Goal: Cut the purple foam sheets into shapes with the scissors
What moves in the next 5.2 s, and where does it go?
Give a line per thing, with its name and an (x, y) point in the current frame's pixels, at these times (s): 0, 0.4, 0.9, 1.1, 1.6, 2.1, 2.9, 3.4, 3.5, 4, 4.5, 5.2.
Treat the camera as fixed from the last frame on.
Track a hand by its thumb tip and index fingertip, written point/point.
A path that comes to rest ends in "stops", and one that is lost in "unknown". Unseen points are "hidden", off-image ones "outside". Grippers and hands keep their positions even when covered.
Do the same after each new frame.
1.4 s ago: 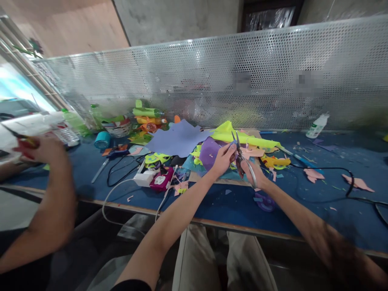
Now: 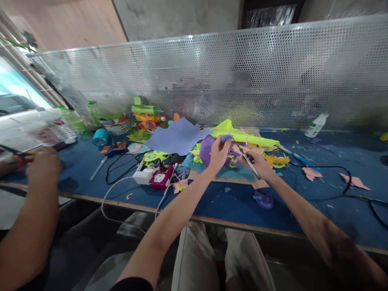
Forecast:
small blue-purple foam piece: (227, 138) (227, 138) (228, 140) (230, 141) (230, 143) (231, 144) (231, 144) (234, 145) (234, 145) (235, 145) (236, 145) (232, 145)
left hand: (231, 139)/(230, 142) (232, 140)/(230, 144) (231, 140)/(230, 149) (234, 142)/(231, 151) (234, 143)/(231, 153) (233, 144)/(231, 152) (233, 143)/(230, 151) (239, 147)/(235, 152) (238, 147)/(235, 153) (238, 147)/(234, 153) (239, 149)/(234, 155) (235, 144)/(231, 154)

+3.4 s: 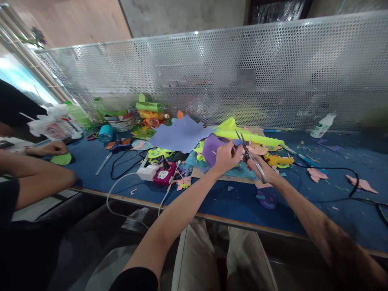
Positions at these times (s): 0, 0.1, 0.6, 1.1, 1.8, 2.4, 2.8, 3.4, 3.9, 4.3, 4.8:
silver metal scissors: (249, 154) (248, 154) (250, 155) (252, 157) (250, 155) (271, 143) (269, 144) (250, 155) (249, 155) (247, 154) (246, 154)
small blue-purple foam piece: (238, 144) (238, 143) (239, 143) (240, 144) (237, 143) (246, 152) (248, 153) (236, 138) (238, 139) stops
left hand: (243, 146)/(239, 151) (243, 146)/(239, 151) (243, 146)/(239, 152) (244, 148)/(238, 154) (239, 143)/(235, 153) (245, 153)/(242, 160) (248, 156)/(243, 161) (237, 139)/(230, 148) (240, 141)/(232, 151) (240, 141)/(233, 151) (242, 143)/(236, 151)
right hand: (247, 161)/(247, 164) (248, 161)/(246, 164) (249, 161)/(250, 165) (248, 162)/(250, 163) (246, 159)/(253, 164) (253, 149)/(257, 149) (251, 152)/(260, 150) (245, 159)/(248, 162) (246, 161)/(250, 165) (243, 161)/(249, 166) (242, 161)/(245, 165)

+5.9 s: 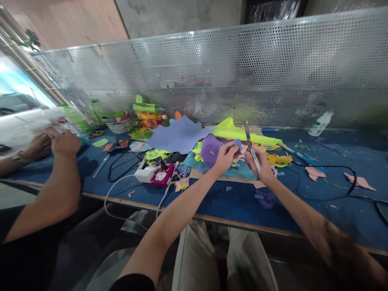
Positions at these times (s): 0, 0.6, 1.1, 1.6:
silver metal scissors: (250, 149) (268, 144) stops
small blue-purple foam piece: (238, 145) (247, 149) stops
left hand: (241, 144)/(235, 153) (247, 152)/(243, 158) (246, 150)/(245, 155) (248, 155)/(246, 145)
right hand: (243, 154)/(249, 159) (248, 149)/(255, 149) (250, 148)/(255, 149) (252, 146)/(256, 149)

